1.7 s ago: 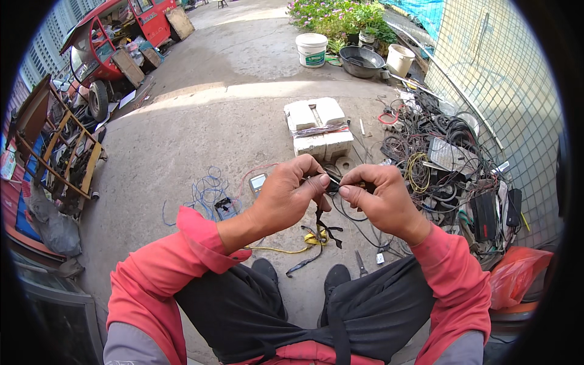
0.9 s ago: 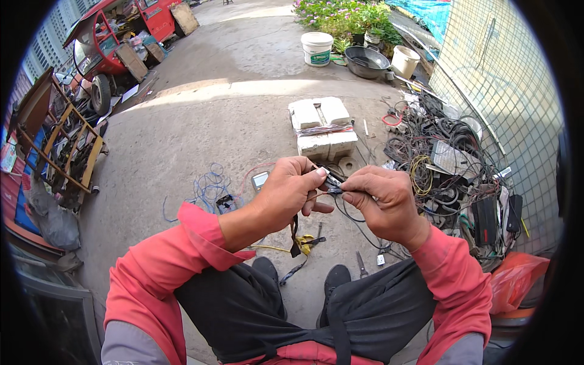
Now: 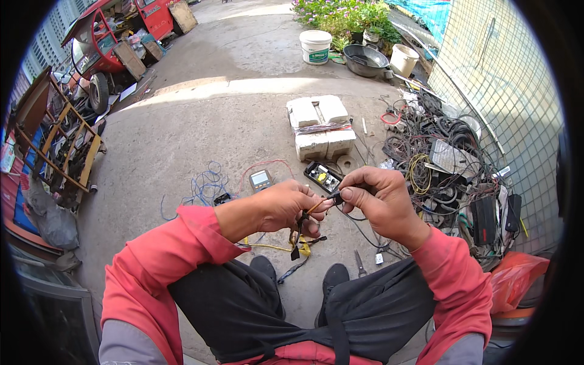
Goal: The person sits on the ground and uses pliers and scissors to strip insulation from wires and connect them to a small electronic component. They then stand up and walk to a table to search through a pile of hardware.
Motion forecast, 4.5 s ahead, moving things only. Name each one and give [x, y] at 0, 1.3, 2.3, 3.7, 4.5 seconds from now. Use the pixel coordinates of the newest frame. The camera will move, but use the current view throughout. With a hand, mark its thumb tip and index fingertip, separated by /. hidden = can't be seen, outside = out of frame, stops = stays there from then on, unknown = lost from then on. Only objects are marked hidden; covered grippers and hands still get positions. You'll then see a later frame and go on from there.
black cable with red inner wire: [336, 195] [341, 184] [339, 187] [343, 175] [343, 175]
strip of black electrical tape: [300, 228] [313, 214] [310, 219] [310, 210] [311, 209]
left hand: [329, 201]/[324, 209] [314, 161]/[312, 168] [303, 171]/[306, 175] [327, 180]/[328, 178] [327, 175]/[334, 177]
right hand: [344, 192]/[342, 191] [347, 186]/[343, 185] [351, 187]/[352, 186] [358, 172]/[346, 172] [362, 167]/[348, 172]

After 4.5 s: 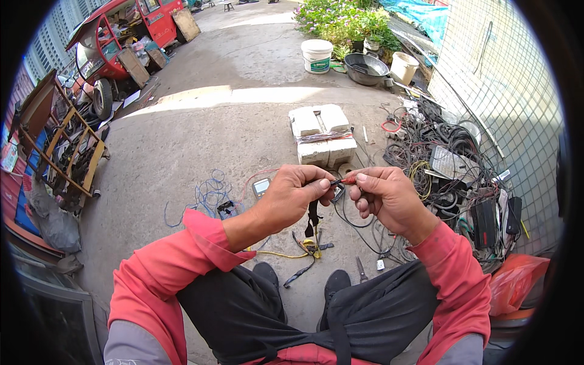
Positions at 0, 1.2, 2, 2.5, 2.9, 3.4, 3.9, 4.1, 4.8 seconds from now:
black cable with red inner wire: [344, 182] [344, 184] [346, 187] [347, 188] [347, 187] [347, 184] [344, 189] [344, 190] [343, 194]
left hand: [329, 182]/[335, 184] [331, 184]/[341, 185] [333, 188]/[340, 184] [334, 190]/[339, 183] [333, 190]/[337, 182] [330, 191]/[335, 180] [329, 194]/[333, 183] [329, 194]/[330, 186] [309, 197]/[313, 195]
right hand: [362, 174]/[348, 179] [363, 176]/[350, 182] [361, 177]/[353, 184] [362, 176]/[353, 188] [362, 178]/[353, 186] [367, 172]/[359, 179] [354, 184]/[354, 197] [352, 186]/[353, 197] [357, 192]/[358, 194]

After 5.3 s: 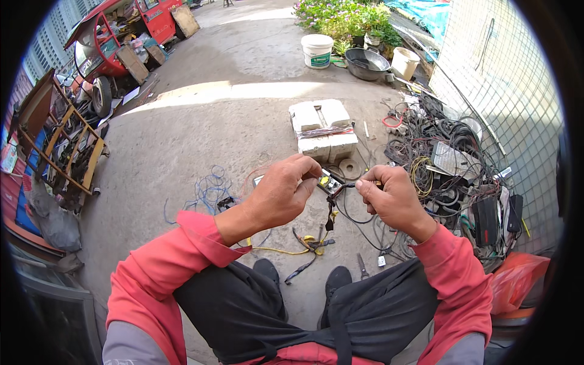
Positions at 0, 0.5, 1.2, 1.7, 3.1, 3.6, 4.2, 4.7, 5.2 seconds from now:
black cable with red inner wire: [348, 186] [344, 187] [342, 188] [338, 189] [341, 188] [338, 199] [346, 196] [345, 196] [344, 192]
strip of black electrical tape: [330, 212] [324, 220] [323, 215] [315, 215] [325, 225] [331, 217] [320, 216] [321, 207] [324, 216]
left hand: [314, 185]/[317, 176] [327, 213]/[341, 187] [324, 176]/[324, 176] [319, 176]/[317, 182] [332, 195]/[330, 188] [324, 198]/[320, 195] [307, 176]/[304, 186] [327, 182]/[326, 190] [317, 172]/[314, 160]
right hand: [360, 184]/[361, 191] [352, 184]/[354, 193] [351, 189]/[352, 195] [350, 190]/[352, 193] [348, 188]/[352, 192] [347, 200]/[353, 198] [358, 195]/[361, 200] [354, 195]/[358, 196] [353, 191]/[357, 200]

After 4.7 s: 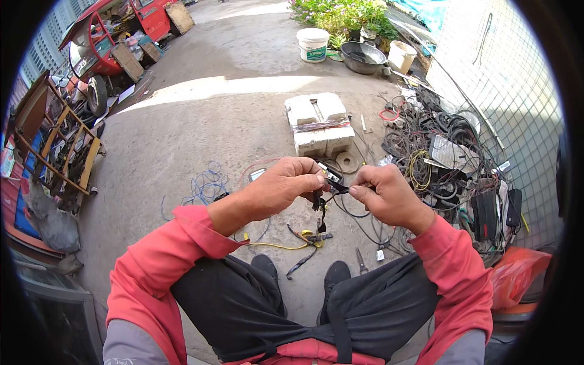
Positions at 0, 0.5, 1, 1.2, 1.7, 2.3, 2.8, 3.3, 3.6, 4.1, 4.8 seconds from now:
black cable with red inner wire: [344, 190] [344, 186] [340, 193] [342, 191] [342, 190] [346, 187] [343, 183] [342, 175] [346, 172] [347, 180] [344, 186]
strip of black electrical tape: [319, 201] [323, 210] [329, 205] [332, 201] [334, 212] [339, 195] [340, 196] [315, 186] [322, 192] [336, 204] [338, 190]
left hand: [326, 176]/[324, 183] [316, 165]/[312, 153] [331, 209]/[341, 182] [336, 210]/[343, 181] [330, 214]/[345, 182] [339, 207]/[345, 183] [334, 176]/[335, 176] [294, 145]/[300, 148] [308, 154]/[311, 150] [331, 195]/[342, 174] [336, 183]/[340, 177]
right hand: [353, 188]/[358, 190] [352, 184]/[357, 193] [345, 185]/[350, 198] [346, 183]/[350, 198] [346, 182]/[351, 192] [349, 179]/[352, 195] [347, 179]/[351, 194] [356, 175]/[357, 180] [358, 172]/[360, 182] [354, 177]/[356, 187] [350, 181]/[353, 192]

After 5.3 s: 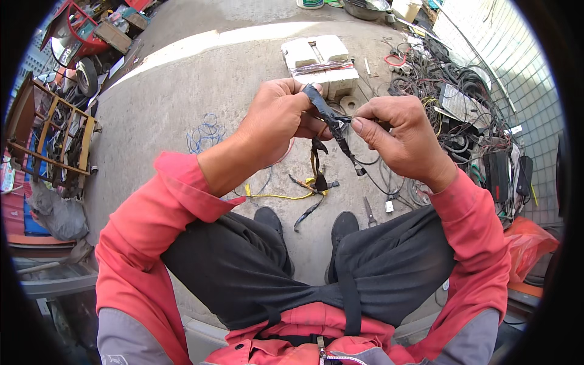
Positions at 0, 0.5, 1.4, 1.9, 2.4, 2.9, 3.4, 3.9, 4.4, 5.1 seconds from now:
black cable with red inner wire: [348, 120] [352, 113] [353, 120] [359, 124] [354, 125] [351, 120] [353, 117] [355, 117] [358, 122] [350, 118]
strip of black electrical tape: [332, 123] [310, 123] [342, 132] [357, 133] [343, 124] [342, 113] [340, 123] [344, 128] [344, 157] [321, 106]
left hand: [320, 87]/[324, 100] [283, 85]/[268, 82] [344, 145]/[352, 116] [346, 126]/[340, 121] [314, 98]/[315, 105] [331, 135]/[341, 108] [318, 142]/[348, 118] [335, 141]/[343, 112] [340, 135]/[351, 125] [296, 84]/[310, 99]
right hand: [359, 123]/[361, 123] [365, 115]/[369, 125] [360, 121]/[362, 130] [362, 124]/[362, 132] [356, 129]/[358, 129] [360, 119]/[363, 134] [362, 116]/[364, 132] [362, 117]/[365, 134] [359, 119]/[363, 138] [360, 123]/[362, 126]

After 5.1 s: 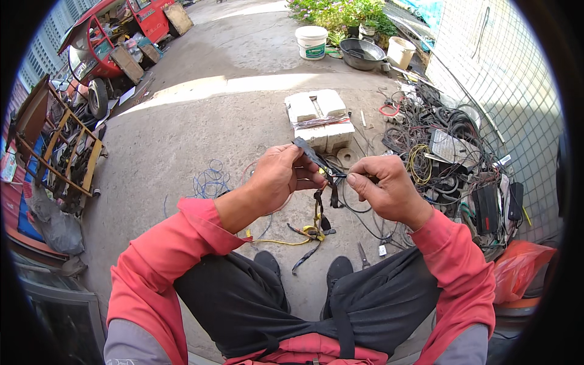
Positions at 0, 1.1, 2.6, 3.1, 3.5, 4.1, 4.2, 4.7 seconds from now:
strip of black electrical tape: [319, 164] [336, 197] [319, 173] [331, 191] [343, 196] [313, 163] [307, 161] [254, 153]
left hand: [299, 145]/[310, 158] [339, 190]/[340, 177] [281, 132]/[286, 145] [334, 188]/[344, 169] [335, 192]/[347, 176] [302, 139]/[297, 138] [294, 137]/[289, 137] [219, 114]/[220, 100]
right hand: [351, 180]/[353, 182] [351, 175]/[354, 189] [353, 182]/[357, 193] [353, 177]/[355, 191] [352, 177]/[354, 193] [357, 174]/[355, 183] [358, 174]/[356, 182] [358, 169]/[361, 184]

